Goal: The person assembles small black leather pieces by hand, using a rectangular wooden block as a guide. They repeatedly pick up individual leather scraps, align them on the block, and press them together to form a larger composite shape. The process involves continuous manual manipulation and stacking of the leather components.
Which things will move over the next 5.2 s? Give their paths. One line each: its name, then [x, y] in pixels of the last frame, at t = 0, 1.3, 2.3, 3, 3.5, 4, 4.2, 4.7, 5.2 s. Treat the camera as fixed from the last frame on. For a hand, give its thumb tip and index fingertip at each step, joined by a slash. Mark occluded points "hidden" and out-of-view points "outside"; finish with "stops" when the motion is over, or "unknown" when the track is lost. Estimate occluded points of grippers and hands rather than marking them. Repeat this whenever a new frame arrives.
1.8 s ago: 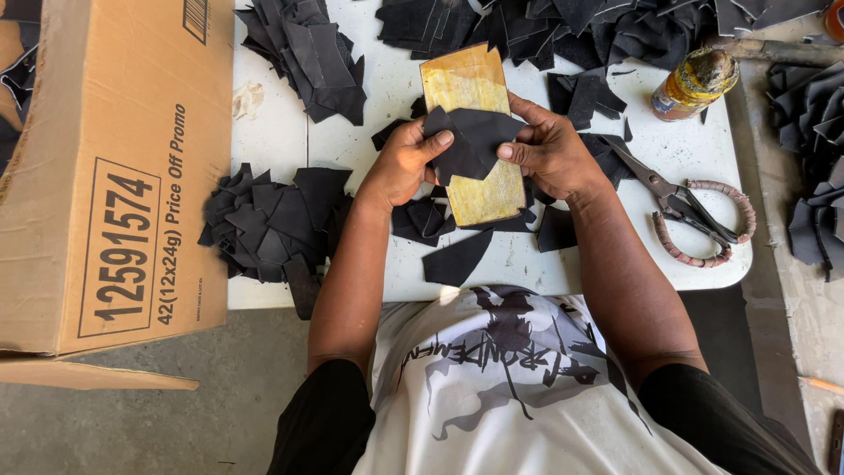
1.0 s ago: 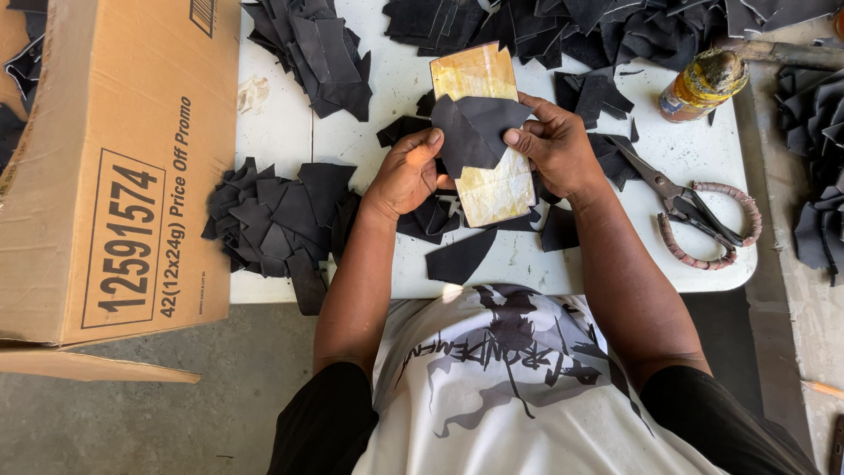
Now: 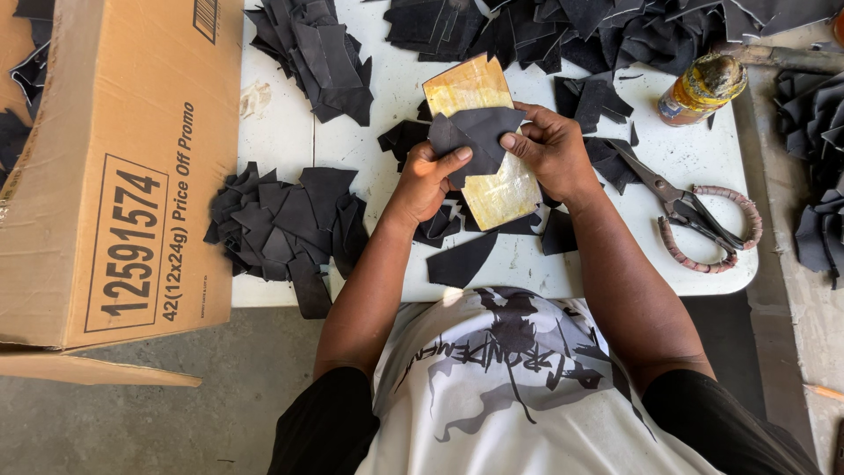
yellowish rectangular wooden block: [483, 141] [403, 112] [383, 112] [376, 109] [352, 114] [435, 126] [442, 132] [354, 99] [311, 109]
joined black leather patch: [473, 140] [399, 121] [382, 124] [375, 116] [347, 118] [432, 132] [439, 137] [353, 109] [311, 118]
long pointed black leather scrap: [460, 263] [460, 263] [453, 266] [484, 186] [463, 191] [506, 123] [505, 127] [546, 104] [519, 101]
notched black leather scrap: hidden [500, 213] hidden [456, 227] [441, 240] stops
left hand: [466, 149]/[475, 145] [400, 132]/[402, 109] [383, 131]/[382, 111] [378, 127]/[370, 108] [353, 130]/[343, 109] [436, 142]/[434, 120] [442, 147]/[440, 125] [359, 120]/[352, 100] [316, 127]/[310, 109]
right hand: [502, 139]/[502, 110] [621, 117]/[626, 103] [476, 267]/[456, 245] [480, 202]/[481, 185] [486, 193]/[478, 176] [516, 145]/[522, 135] [514, 145]/[522, 138] [561, 119]/[569, 105] [534, 108]/[545, 84]

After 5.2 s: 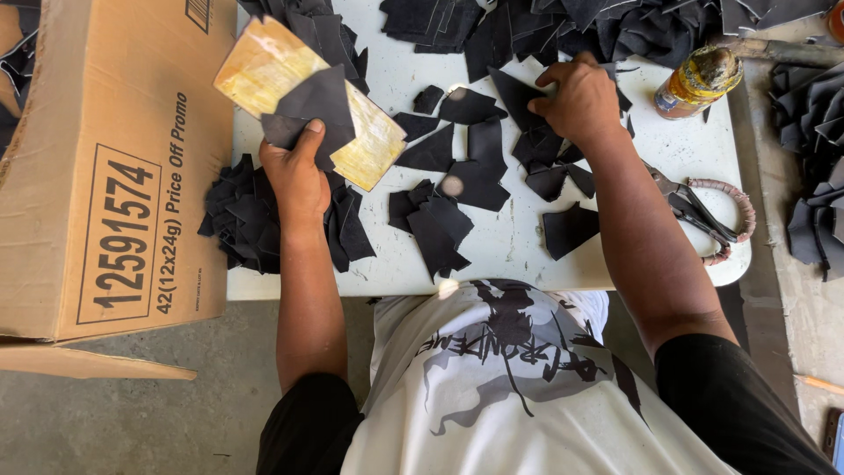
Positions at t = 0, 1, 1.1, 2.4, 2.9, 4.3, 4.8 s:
yellowish rectangular wooden block: [311, 104] [357, 111] [370, 109] [291, 100] [293, 102] [335, 111] [362, 122]
joined black leather patch: [311, 113] [356, 119] [367, 119] [292, 112] [293, 114] [334, 121] [359, 129]
triangular black leather scrap: [429, 152] [436, 104] [435, 105] hidden [461, 110] stops
small black leather scrap: hidden hidden hidden hidden hidden [451, 167] [483, 156]
left hand: [316, 122]/[310, 104] [361, 126]/[355, 108] [372, 126]/[366, 108] [298, 119]/[288, 102] [301, 120]/[291, 103] [341, 129]/[336, 112] [364, 137]/[359, 118]
right hand: [534, 105]/[544, 81] [465, 115]/[469, 103] [464, 117]/[469, 107] [450, 117]/[449, 101] [408, 179]/[417, 160] [457, 166]/[459, 169] [492, 156]/[489, 133]

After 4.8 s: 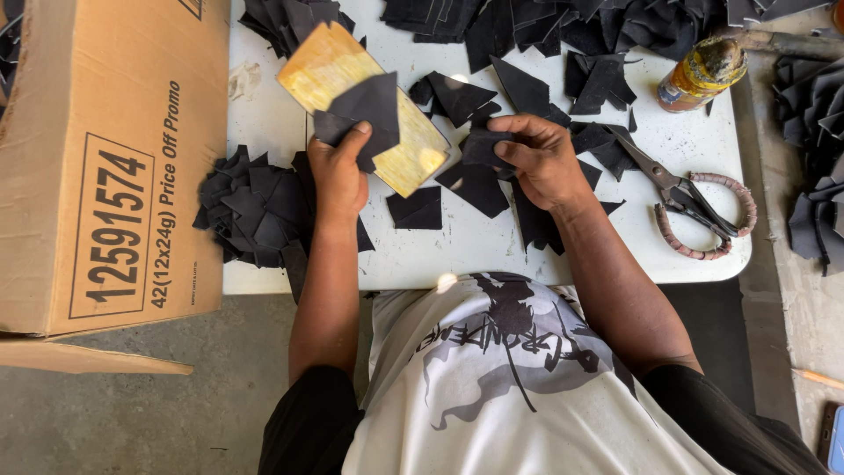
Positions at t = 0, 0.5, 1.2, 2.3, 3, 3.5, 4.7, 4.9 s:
yellowish rectangular wooden block: [364, 110] [427, 125] [438, 119] [433, 129] [436, 132] [440, 137] [430, 132] [431, 130]
joined black leather patch: [360, 117] [425, 130] [433, 124] [430, 133] [432, 135] [438, 140] [426, 134] [427, 131]
small black leather scrap: [487, 148] [503, 123] [478, 133] [535, 126] [520, 137] [502, 147] [495, 131] [492, 132]
left hand: [365, 126]/[360, 105] [426, 140]/[426, 126] [447, 123]/[447, 111] [433, 133]/[434, 120] [437, 136]/[439, 125] [443, 140]/[444, 128] [431, 134]/[431, 123] [430, 132]/[431, 121]
right hand: [496, 148]/[493, 125] [517, 123]/[507, 122] [489, 156]/[472, 150] [516, 132]/[541, 117] [506, 142]/[523, 131] [477, 173]/[483, 121] [480, 137]/[513, 125] [478, 139]/[511, 149]

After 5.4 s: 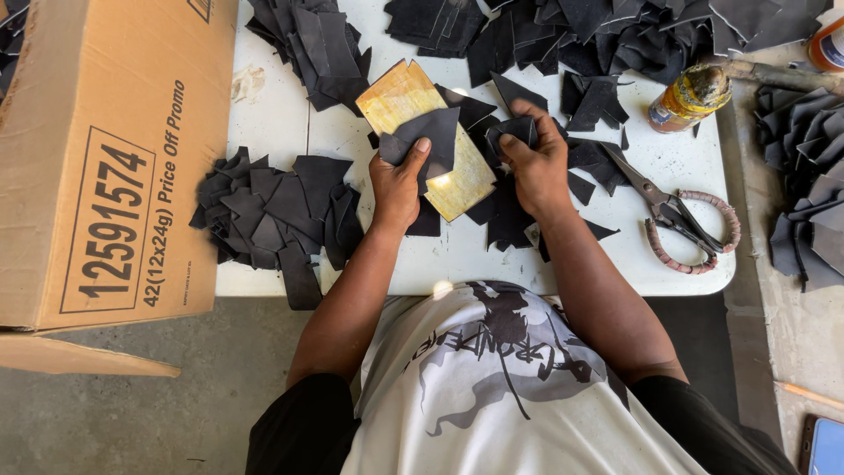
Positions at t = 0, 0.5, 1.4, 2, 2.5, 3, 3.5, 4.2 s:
yellowish rectangular wooden block: [426, 140] [429, 142] [428, 142] [421, 135] [431, 134] [342, 103] [341, 108] [357, 109]
joined black leather patch: [422, 141] [427, 145] [425, 143] [421, 140] [431, 142] [341, 111] [340, 115] [357, 117]
small black leather scrap: [510, 137] [507, 150] [484, 148] [478, 145] [478, 164] [544, 238] [449, 247] [445, 243]
left hand: [426, 142]/[426, 130] [429, 144]/[431, 133] [428, 144]/[428, 134] [422, 142]/[424, 133] [428, 138]/[426, 133] [347, 108]/[343, 99] [346, 110]/[343, 100] [362, 112]/[359, 101]
right hand: [501, 136]/[513, 112] [493, 145]/[528, 134] [462, 184]/[477, 112] [449, 189]/[517, 84] [490, 150]/[496, 150] [545, 218]/[543, 208] [445, 230]/[441, 220] [563, 230]/[576, 208]

